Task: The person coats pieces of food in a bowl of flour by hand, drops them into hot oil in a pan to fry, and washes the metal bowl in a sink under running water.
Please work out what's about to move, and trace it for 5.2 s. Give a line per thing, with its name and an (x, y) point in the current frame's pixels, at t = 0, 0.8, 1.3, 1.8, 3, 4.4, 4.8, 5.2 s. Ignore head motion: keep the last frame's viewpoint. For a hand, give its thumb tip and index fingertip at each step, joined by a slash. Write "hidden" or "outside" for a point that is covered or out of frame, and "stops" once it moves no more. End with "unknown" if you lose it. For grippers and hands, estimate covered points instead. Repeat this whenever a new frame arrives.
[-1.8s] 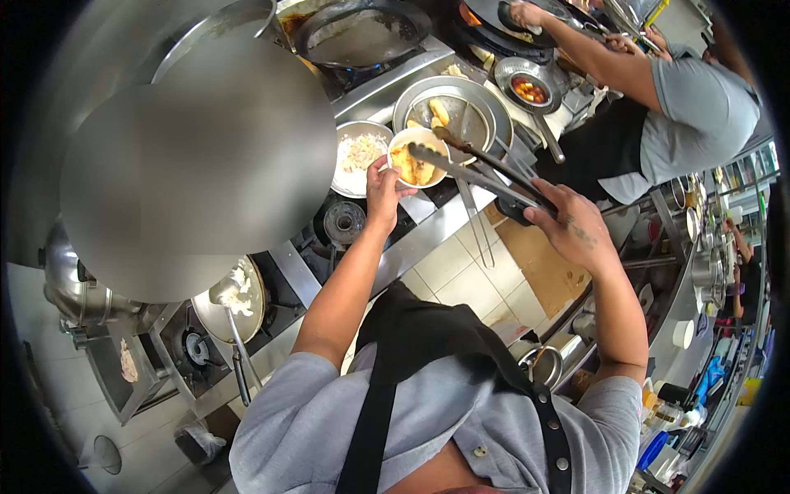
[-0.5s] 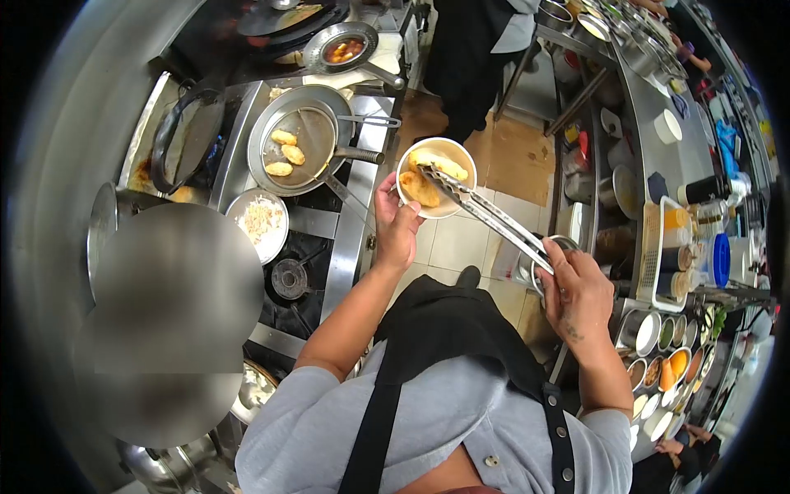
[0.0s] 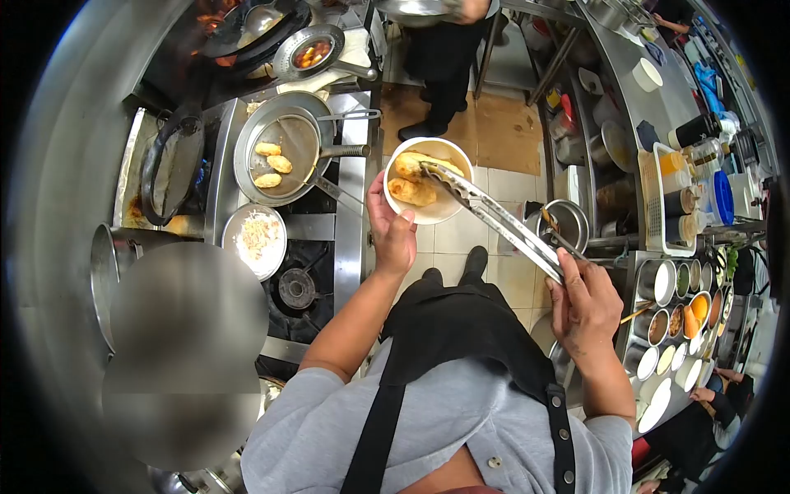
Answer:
white paper bowl: (427, 180) (451, 203) (515, 241) (645, 366) (662, 413) hidden hidden hidden
white paper bowl: hidden (655, 389) (655, 389) (655, 389) (638, 405) (251, 274) (251, 194) (259, 194)
long metal tongs: (496, 219) (511, 251) (569, 294) (653, 426) (670, 432) (289, 177) (274, 146) (277, 124)
long golden fried piece: (422, 167) (445, 193) (522, 234) (677, 405) (660, 417) hidden hidden hidden
golden fried piece: (267, 180) (267, 180) (267, 180) (267, 180) (267, 180) (267, 180) (269, 193) (272, 205)
golden fried piece: (279, 163) (279, 163) (279, 163) (279, 163) (279, 163) (279, 163) (255, 155) (262, 172)
left hand: (409, 215)/(389, 174) (427, 238)/(407, 189) (493, 275)/(475, 214) (634, 397)/(642, 351) (648, 411)/(645, 404) (228, 298)/(235, 291) (239, 210)/(244, 220) (249, 209)/(254, 216)
right hand: (558, 282)/(565, 250) (578, 311)/(579, 290) (609, 352)/(620, 336) (633, 449)/(656, 441) (655, 426)/(654, 425) (301, 178)/(313, 167) (307, 146)/(322, 137) (300, 127)/(313, 118)

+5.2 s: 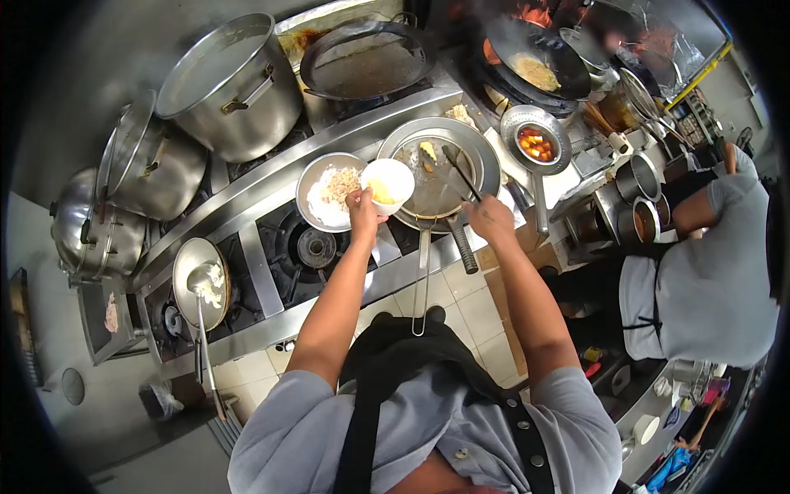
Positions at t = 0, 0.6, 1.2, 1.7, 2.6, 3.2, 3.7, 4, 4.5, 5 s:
white paper bowl: (386, 185) (384, 172) (349, 184) (417, 235) outside outside outside outside hidden hidden
long metal tongs: (462, 177) (432, 193) (415, 198) (496, 334) outside outside outside (359, 493) hidden hidden
golden fried piece: (381, 193) (377, 176) (351, 188) (414, 213) outside hidden hidden hidden hidden hidden
golden fried piece: (407, 166) (391, 178) (374, 186) (428, 226) outside hidden hidden hidden hidden hidden
golden fried piece: (427, 152) (385, 165) (364, 175) (433, 212) outside hidden hidden hidden hidden hidden
left hand: (369, 190)/(364, 191) (367, 182)/(360, 182) (328, 192)/(322, 189) (392, 229)/(399, 219) outside outside (370, 441)/(366, 437) (324, 392)/(320, 393) (294, 389)/(292, 387) (320, 386)/(320, 382)
right hand: (469, 205)/(483, 209) (469, 223)/(476, 216) (424, 235)/(440, 238) (464, 394)/(477, 378) outside outside outside (390, 484)/(393, 483) (455, 462)/(455, 459) (406, 443)/(406, 439)

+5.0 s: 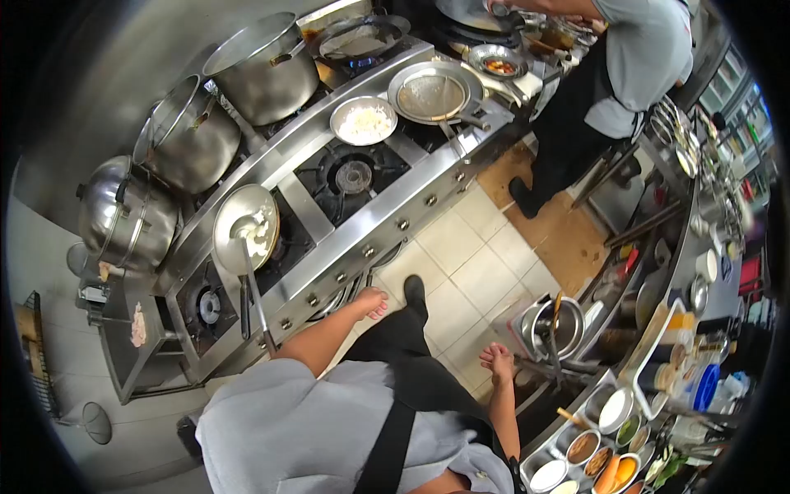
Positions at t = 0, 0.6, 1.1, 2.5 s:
wire mesh strainer: (432, 95) (426, 90) (379, 2) (349, 41)
left hand: (387, 297)/(385, 299) (430, 205)/(427, 213) (364, 208)/(368, 214) (375, 306)/(380, 308)
right hand: (495, 344)/(492, 345) (440, 131)/(436, 136) (418, 23)/(419, 30) (395, 43)/(392, 46)

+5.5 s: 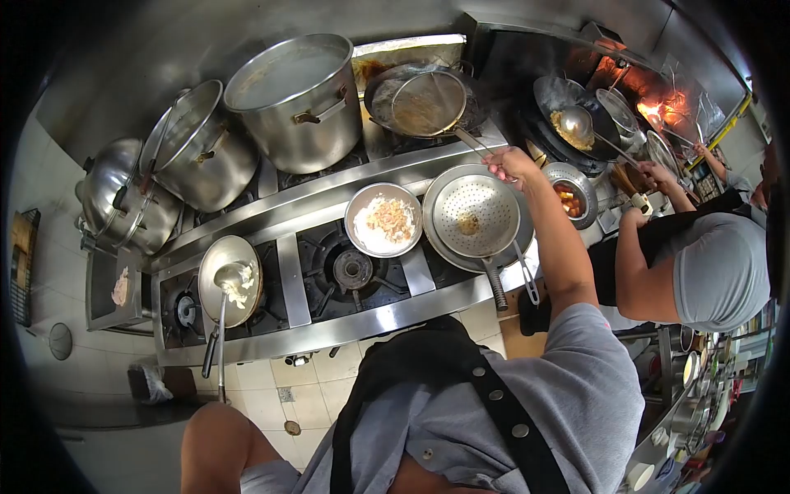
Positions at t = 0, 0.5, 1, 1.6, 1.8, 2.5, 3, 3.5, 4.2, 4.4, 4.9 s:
wire mesh strainer: hidden hidden (469, 77) (421, 95) (414, 99) (451, 71) (514, 87) (510, 98) (497, 202) (485, 208) (472, 207)
metal bowl of flour: (384, 220) (384, 220) (384, 220) (384, 220) (384, 220) (384, 220) (384, 220) (384, 220) (383, 221) (385, 220) (367, 229)

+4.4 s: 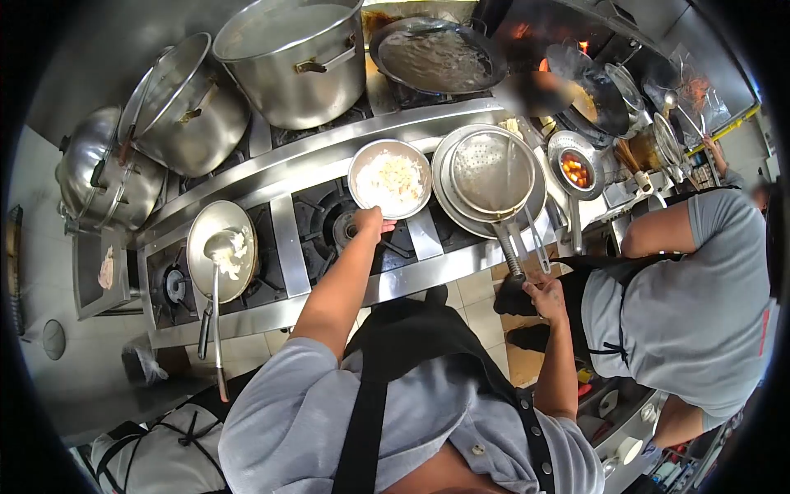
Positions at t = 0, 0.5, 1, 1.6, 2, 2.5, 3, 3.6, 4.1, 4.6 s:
metal bowl of flour: (390, 179) (377, 189) (378, 203) (389, 191) stops
flour-coated food piece: hidden hidden (393, 181) (400, 168) (398, 147) (381, 163) (394, 148) (411, 128) (468, 88) (450, 75)
left hand: (378, 207)/(381, 210) (353, 223)/(357, 226) (347, 235)/(350, 234) (373, 215)/(378, 219) (403, 176)/(396, 159) (388, 188)/(384, 179) (373, 191)/(371, 190) (376, 186)/(371, 179) (380, 172)/(376, 169) (377, 168)/(370, 161)
right hand: (527, 286)/(531, 279) (398, 206)/(402, 186) (395, 197)/(391, 186) (395, 166)/(394, 166) (393, 156)/(393, 154) (375, 169)/(373, 169) (368, 159)/(372, 158) (414, 125)/(405, 122) (468, 78)/(472, 77) (391, 174)/(388, 167)

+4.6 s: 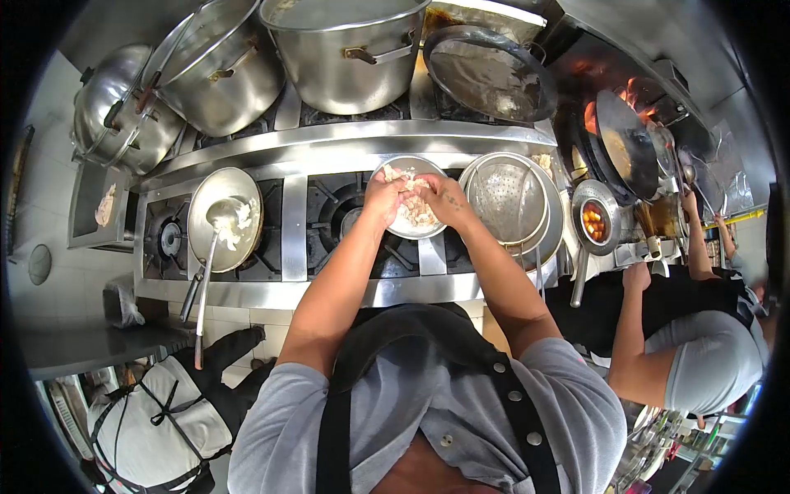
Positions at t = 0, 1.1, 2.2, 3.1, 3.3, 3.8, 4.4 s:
flour-coated food piece: (407, 183) (490, 120) (406, 186) (419, 182) (427, 182) (513, 100) (475, 101)
left hand: (405, 178)/(399, 169) (402, 191)/(403, 194) (408, 185)/(404, 181) (418, 189)/(416, 191) (420, 189)/(419, 187) (395, 186)/(397, 182) (407, 209)/(407, 201)
right hand: (418, 189)/(416, 180) (494, 116)/(499, 107) (411, 189)/(411, 187) (420, 185)/(418, 184) (432, 181)/(430, 180) (516, 97)/(514, 98) (478, 94)/(478, 97)

